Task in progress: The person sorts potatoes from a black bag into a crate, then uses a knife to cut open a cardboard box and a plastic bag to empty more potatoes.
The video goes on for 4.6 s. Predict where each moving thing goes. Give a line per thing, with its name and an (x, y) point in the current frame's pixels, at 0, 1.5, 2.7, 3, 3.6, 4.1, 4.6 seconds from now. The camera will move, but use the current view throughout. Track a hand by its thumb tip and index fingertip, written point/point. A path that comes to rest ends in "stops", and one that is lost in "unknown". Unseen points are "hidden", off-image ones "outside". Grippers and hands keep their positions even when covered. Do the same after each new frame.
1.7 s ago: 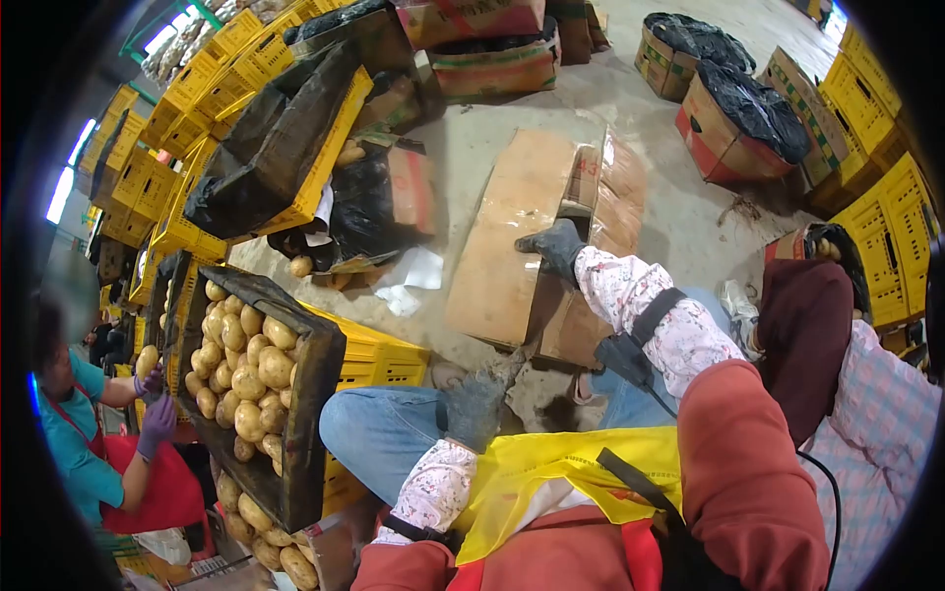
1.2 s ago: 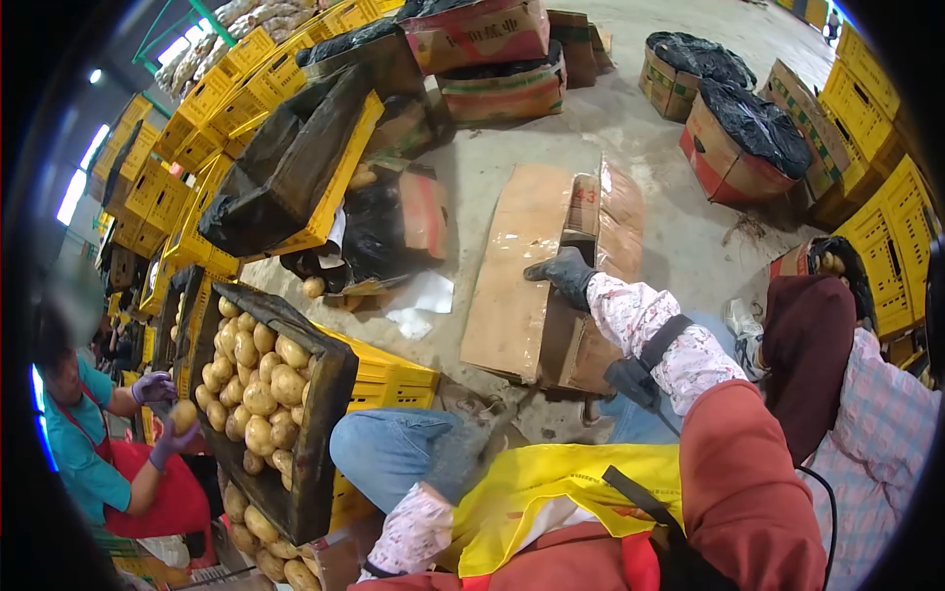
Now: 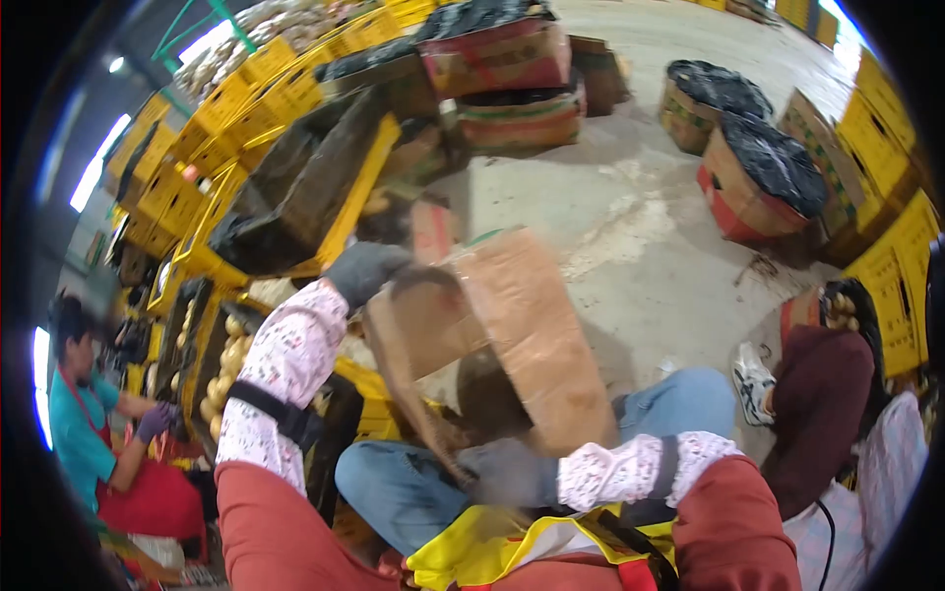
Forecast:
brown cardboard banana box: (487, 347) (521, 296) (574, 237) (594, 301) (596, 324) (586, 271) (592, 293)
curved knife with wooden handle: hidden hidden hidden (491, 401) (513, 367) (525, 306) (460, 282)
left hand: (400, 276)/(411, 268) (525, 377)/(513, 355) (455, 346)/(456, 341) (470, 417)/(468, 397) (501, 386)/(501, 363) (528, 335)/(519, 321) (457, 284)/(471, 295)
right hand: (473, 479)/(469, 466) (503, 344)/(499, 332) (688, 193)/(669, 170) (648, 370)/(648, 365) (691, 381)/(703, 393) (676, 279)/(670, 281) (682, 330)/(676, 315)

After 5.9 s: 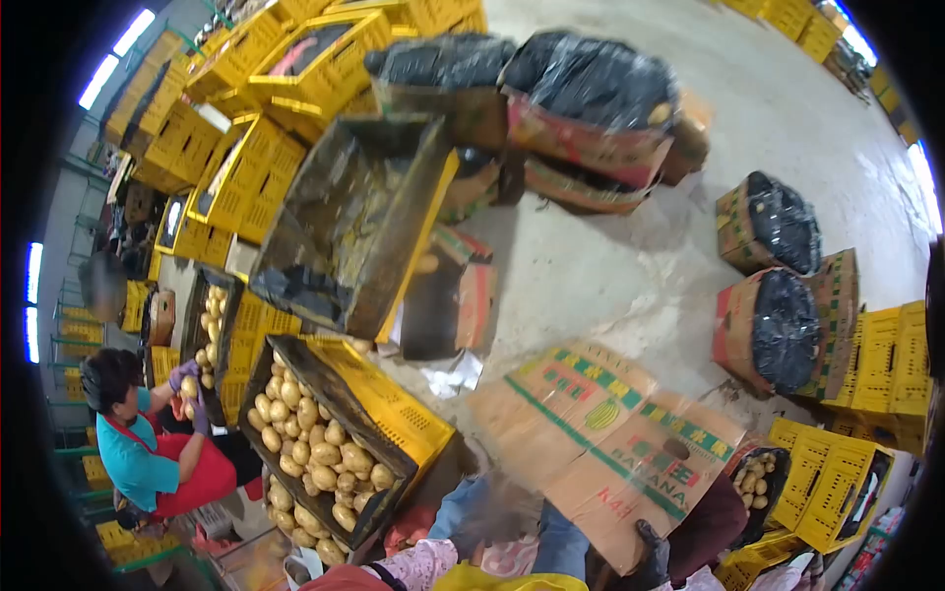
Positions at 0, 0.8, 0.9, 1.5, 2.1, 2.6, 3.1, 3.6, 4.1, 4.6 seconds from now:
brown cardboard banana box: (605, 443) (678, 238) (680, 174) (653, 78) (636, 69) (636, 69) hidden hidden hidden hidden
curved knife with wooden handle: hidden (669, 278) (676, 140) (609, 63) (509, 264) (348, 323) (321, 346) (387, 385) hidden hidden
empty yellow crate with dark liner: (354, 222) (354, 222) (354, 222) (354, 222) (354, 222) (354, 222) (361, 229) (365, 225) (307, 123) hidden
left hand: (491, 507)/(490, 511) (726, 334)/(715, 338) (740, 176)/(733, 180) (635, 65)/(630, 83) (531, 256)/(540, 272) (365, 307)/(371, 322) (336, 333)/(337, 344) (382, 369)/(374, 379) (271, 264)/(272, 255) (317, 238)/(318, 239)
right hand: (645, 524)/(646, 504) (845, 469)/(843, 443) (896, 383)/(878, 360) (734, 81)/(736, 69) (705, 98)/(697, 95) (568, 149)/(563, 159) (425, 184)/(435, 197) (414, 186)/(416, 183) (340, 34)/(341, 39) (413, 143)/(401, 147)

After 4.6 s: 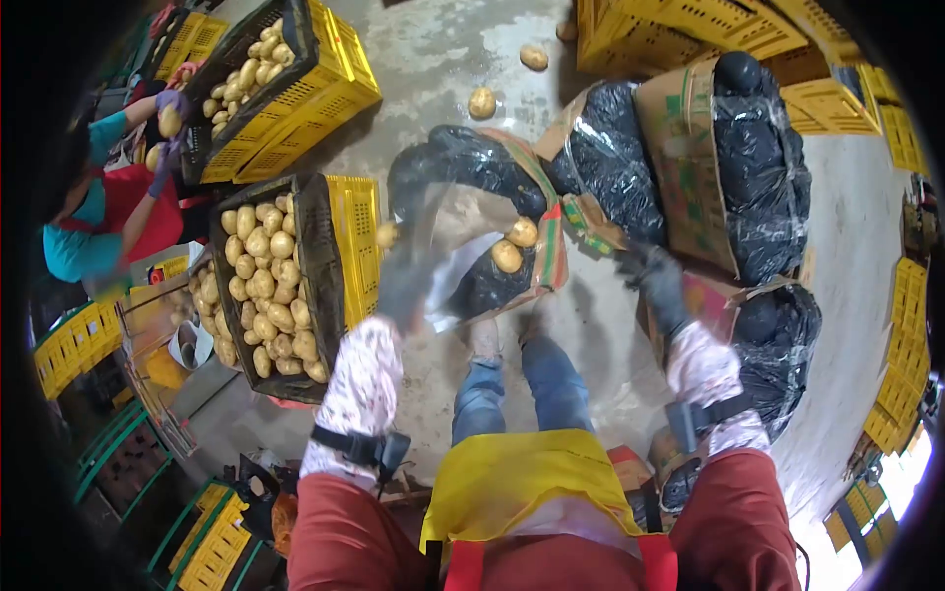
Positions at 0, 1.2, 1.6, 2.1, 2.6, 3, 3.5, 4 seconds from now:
torn cardboard box with red and green stripes: (524, 244) (524, 293) (531, 281) (536, 270) (540, 269) (530, 277) (527, 297) (540, 362)
black plastic bag of potatoes: (472, 222) (487, 281) (484, 278) (488, 263) (485, 264) (476, 272) (484, 286) (505, 329)
left hand: (438, 258)/(439, 244) (490, 328)/(488, 312) (489, 331)/(485, 327) (482, 333)/(484, 328) (480, 332)/(481, 327) (476, 332)/(474, 327) (467, 353)/(464, 348) (484, 414)/(485, 410)
right hand: (638, 272)/(628, 247) (540, 292)/(538, 289) (537, 290)/(540, 286) (531, 285)/(537, 287) (529, 284)/(536, 282) (516, 288)/(523, 286) (514, 333)/(519, 331) (528, 397)/(533, 400)

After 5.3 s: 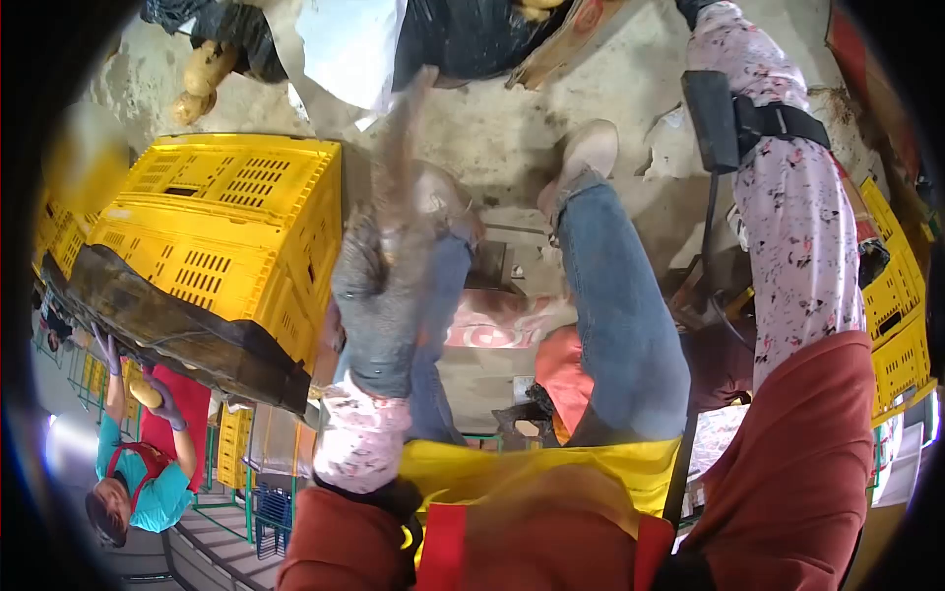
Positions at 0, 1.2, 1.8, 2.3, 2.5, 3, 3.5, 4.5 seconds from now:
curved knife with wooden handle: (396, 170) hidden (644, 120) (670, 232) (338, 396) (230, 329) (219, 343) (263, 375)
torn cardboard box with red and green stripes: (569, 37) (570, 33) (620, 53) (641, 86) (613, 95) (521, 137) stops
black plastic bag of potatoes: (458, 33) outside outside (398, 38) (395, 30) (299, 42) stops
white and brown paper sheet: (347, 44) (347, 44) (347, 44) (347, 44) (347, 44) outside outside (641, 177)
left hand: (417, 231)/(406, 190) (400, 313)/(363, 273) (604, 114)/(646, 100) (615, 251)/(667, 213) (387, 418)/(347, 362) (260, 339)/(258, 319) (225, 354)/(219, 333) (219, 398)/(228, 368)
right hand: outside (645, 48)/(637, 31) (618, 111)/(650, 68) (637, 129)/(635, 108) (624, 136)/(656, 101) (322, 84)/(257, 85) (589, 143)/(626, 96) (781, 159)/(881, 159)

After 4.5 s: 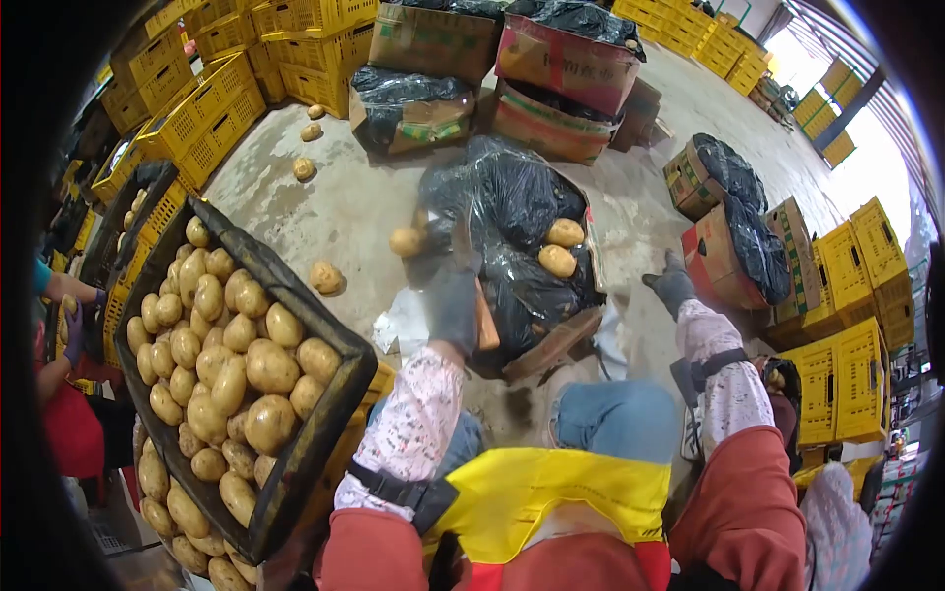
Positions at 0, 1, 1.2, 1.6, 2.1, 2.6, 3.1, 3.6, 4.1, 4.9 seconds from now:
curved knife with wooden handle: (472, 288) (471, 214) (466, 215) (471, 207) (462, 212) (451, 216) (408, 143) (431, 165) (471, 366) (469, 350)
black plastic bag of potatoes: (509, 251) (500, 226) (496, 226) (495, 224) (494, 230) (489, 229) (495, 228) (501, 233) (492, 230) (493, 225)
left hand: (473, 254)/(478, 260) (474, 195)/(479, 201) (466, 198)/(476, 203) (477, 194)/(483, 195) (467, 195)/(479, 195) (462, 192)/(472, 191) (408, 122)/(413, 122) (451, 174)/(450, 175) (469, 335)/(472, 338) (470, 322)/(469, 322)
right hand: (644, 277)/(668, 249) (477, 172)/(468, 155) (470, 169)/(462, 156) (463, 177)/(457, 167) (461, 179)/(459, 174) (461, 178)/(462, 171) (470, 191)/(469, 182) (511, 277)/(511, 250) (465, 288)/(459, 280) (449, 295)/(457, 286)

